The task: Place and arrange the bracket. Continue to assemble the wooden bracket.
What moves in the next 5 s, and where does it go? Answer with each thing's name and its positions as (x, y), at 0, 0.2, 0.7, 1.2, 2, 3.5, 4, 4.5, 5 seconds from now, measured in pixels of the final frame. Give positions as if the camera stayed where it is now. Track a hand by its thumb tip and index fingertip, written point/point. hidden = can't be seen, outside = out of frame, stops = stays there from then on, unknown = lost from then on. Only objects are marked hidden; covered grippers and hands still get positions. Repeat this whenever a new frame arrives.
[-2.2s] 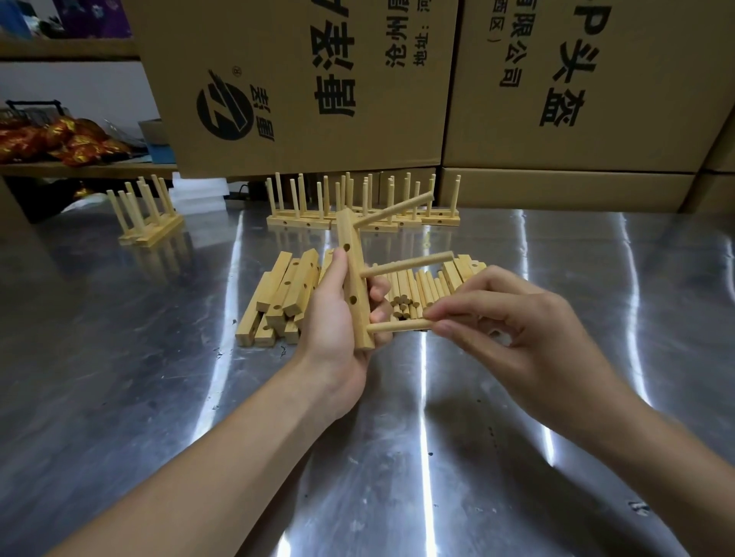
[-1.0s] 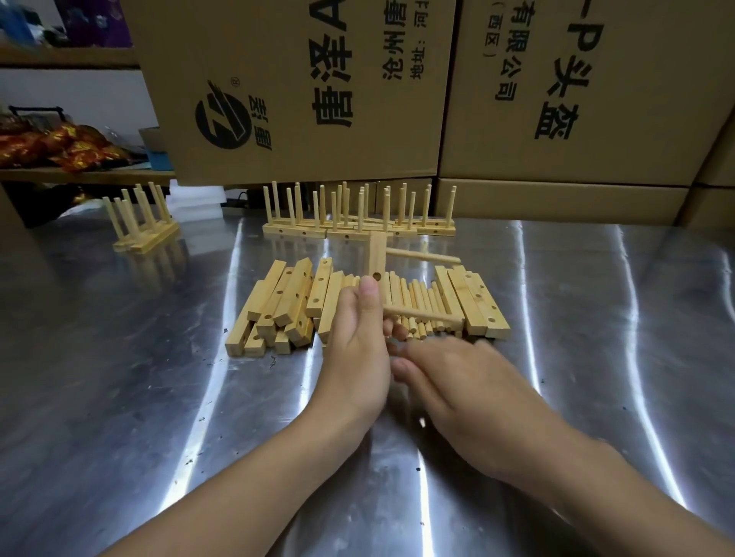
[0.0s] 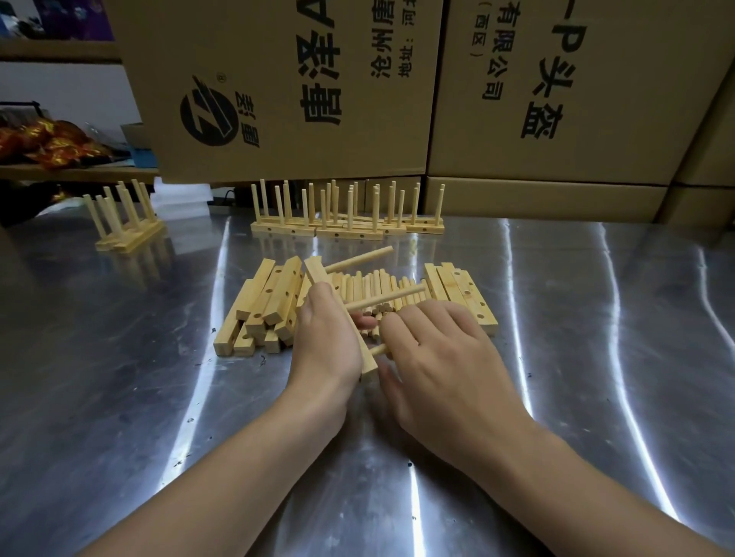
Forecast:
wooden bracket with three pegs: (343, 312) (353, 320) (374, 306) (366, 310) (383, 327) (417, 232) stops
left hand: (325, 288)/(359, 307) (334, 296)/(367, 313) (368, 280)/(397, 295) (359, 265)/(373, 302) (385, 281)/(405, 302) (441, 294)/(438, 315) (431, 297)/(435, 331) (404, 304)/(405, 341) (357, 285)/(368, 314)
right hand: (386, 353)/(391, 349) (401, 357)/(404, 368) (401, 403)/(409, 407) (408, 367)/(423, 371) (436, 414)/(434, 412) (444, 242)/(446, 237) (479, 256)/(479, 253) (490, 340)/(488, 304) (493, 337)/(505, 321)

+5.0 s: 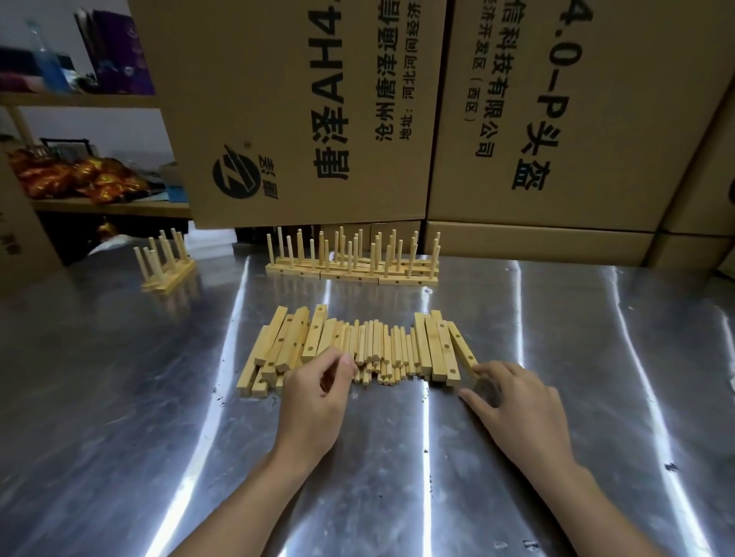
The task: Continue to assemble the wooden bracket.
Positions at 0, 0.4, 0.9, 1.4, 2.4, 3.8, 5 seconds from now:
wooden bar with holes: (463, 346) (473, 319) (392, 419) (392, 425) (390, 424) (390, 424) (393, 412)
round wooden dowel: hidden hidden hidden hidden hidden (411, 371) (438, 378)
left hand: (346, 352)/(355, 373) (344, 352)/(355, 374) (368, 386)/(364, 392) (372, 425)/(367, 398) (336, 366)/(326, 324) (389, 372)/(388, 348) (369, 411)/(365, 398)
right hand: (462, 387)/(474, 373) (507, 355)/(509, 353) (428, 421)/(422, 407) (436, 418)/(435, 406) (484, 381)/(483, 391) (448, 383)/(451, 366) (439, 392)/(431, 396)

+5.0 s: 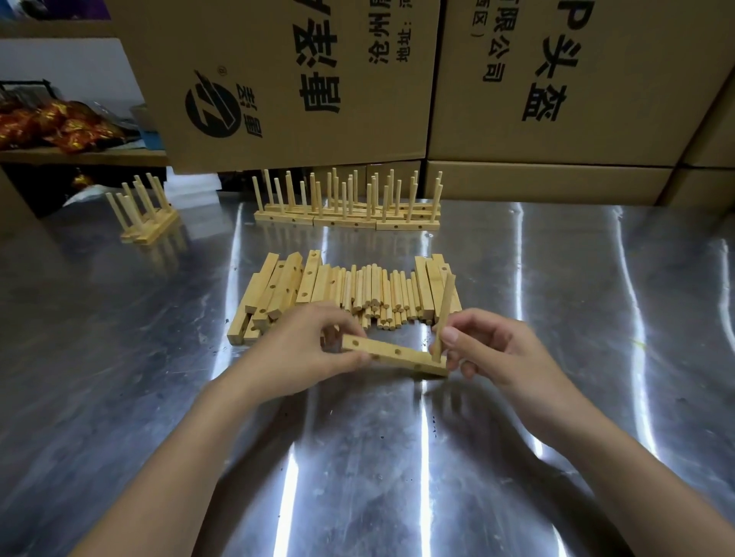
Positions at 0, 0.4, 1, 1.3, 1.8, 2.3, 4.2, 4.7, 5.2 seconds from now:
wooden bar with holes: (394, 355) (386, 354) (375, 361) (381, 369) (379, 367) (397, 327) (396, 399) (419, 301) (242, 298)
round wooden dowel: (443, 317) (430, 321) (428, 323) (435, 330) (429, 331) (426, 328) hidden (446, 307) (202, 237)
left hand: (369, 355)/(365, 342) (382, 312)/(397, 295) (393, 323)/(398, 306) (403, 336)/(402, 318) (409, 332)/(407, 297) (403, 322)/(411, 300) (497, 268)/(529, 316) (426, 298)/(419, 310) (234, 252)/(249, 260)
right hand: (444, 331)/(436, 336) (456, 332)/(441, 337) (460, 333)/(442, 322) (447, 333)/(445, 342) (438, 338)/(438, 359) (433, 326)/(446, 370) (448, 373)/(437, 384) (423, 322)/(457, 327) (426, 270)/(422, 299)

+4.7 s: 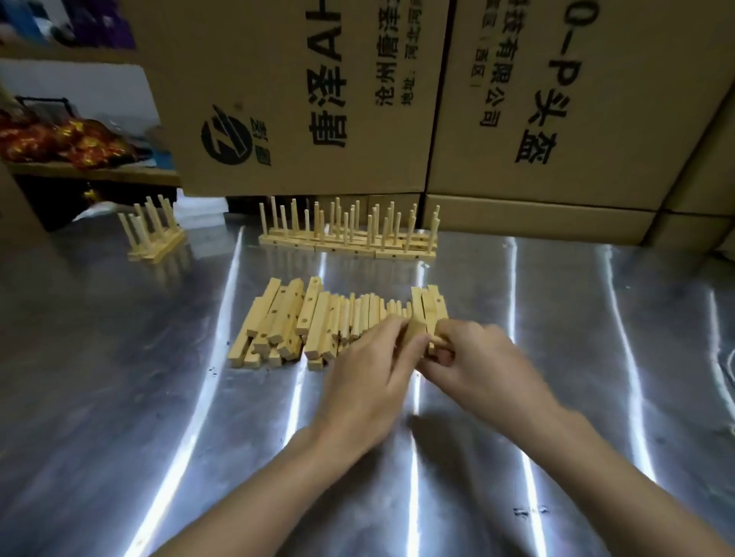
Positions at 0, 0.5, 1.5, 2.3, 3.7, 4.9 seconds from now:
wooden bar with holes: (413, 335) (247, 324) (259, 326) (325, 349) (338, 352) (345, 363)
round wooden dowel: (439, 341) (212, 265) (238, 262) (324, 280) (375, 292) (395, 320)
round wooden dowel: hidden hidden hidden (380, 343) (378, 347) (385, 365)
left hand: (420, 334)/(413, 344) (241, 279)/(255, 288) (254, 280)/(272, 292) (322, 298)/(344, 318) (339, 293)/(360, 320) (353, 301)/(366, 329)
right hand: (416, 355)/(448, 361) (421, 304)/(416, 331) (414, 328)/(418, 327) (408, 342)/(410, 335) (406, 363)/(402, 346) (412, 353)/(414, 393)

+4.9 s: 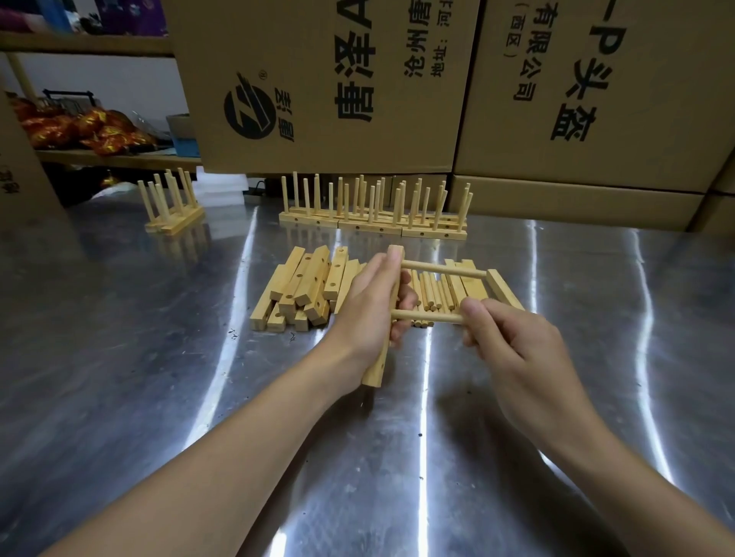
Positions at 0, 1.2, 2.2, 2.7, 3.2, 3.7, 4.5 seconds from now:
wooden bar with holes: (385, 318) (351, 298) (354, 307) (362, 309) (367, 312) (364, 311) (377, 317)
round wooden dowel: (443, 269) (368, 225) (374, 240) (386, 242) (394, 245) (392, 243) (422, 262)
round wooden dowel: (434, 316) (379, 258) (383, 266) (393, 270) (402, 277) (400, 273) (424, 303)
round wooden dowel: hidden hidden (454, 307) (421, 319) (417, 327) (410, 328) (415, 362)
left hand: (395, 246)/(409, 282) (338, 243)/(360, 266) (347, 257)/(366, 278) (356, 257)/(373, 280) (362, 257)/(381, 282) (360, 257)/(379, 281) (379, 256)/(395, 288)
right hand: (468, 299)/(468, 349) (436, 320)/(447, 317) (473, 304)/(474, 296) (452, 316)/(449, 307) (431, 328)/(416, 324) (419, 331)/(410, 343) (403, 366)/(396, 360)

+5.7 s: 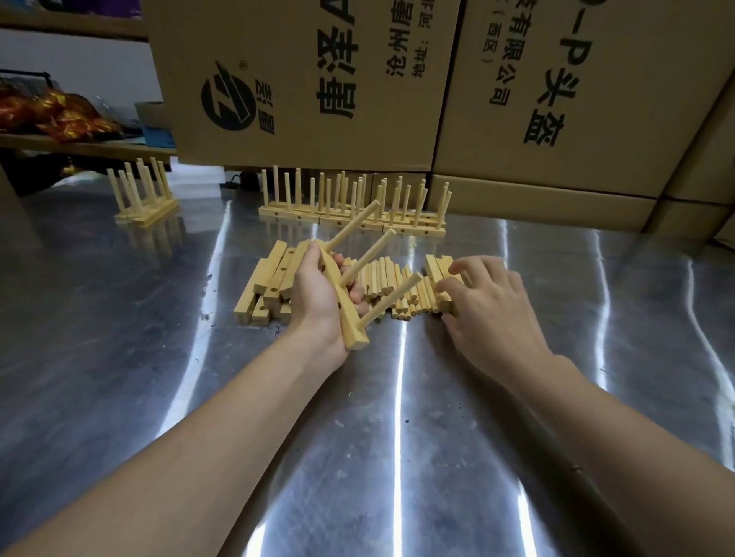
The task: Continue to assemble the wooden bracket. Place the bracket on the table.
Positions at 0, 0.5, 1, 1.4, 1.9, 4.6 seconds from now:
wooden bar with holes: (341, 296) (343, 303) (332, 304) (336, 303) (344, 308) (413, 228)
round wooden dowel: (367, 257) (367, 257) (352, 253) (360, 251) (370, 260) hidden
round wooden dowel: (390, 300) (390, 299) (374, 288) (379, 290) (385, 303) hidden
round wooden dowel: hidden (432, 293) (410, 298) (456, 284) (454, 316) hidden
left hand: (320, 244)/(344, 268) (323, 246)/(346, 268) (318, 250)/(340, 263) (322, 246)/(348, 261) (335, 248)/(361, 266) unknown
right hand: (447, 314)/(441, 288) (452, 281)/(448, 279) (438, 304)/(435, 295) (452, 285)/(440, 282) (446, 297)/(427, 305) unknown

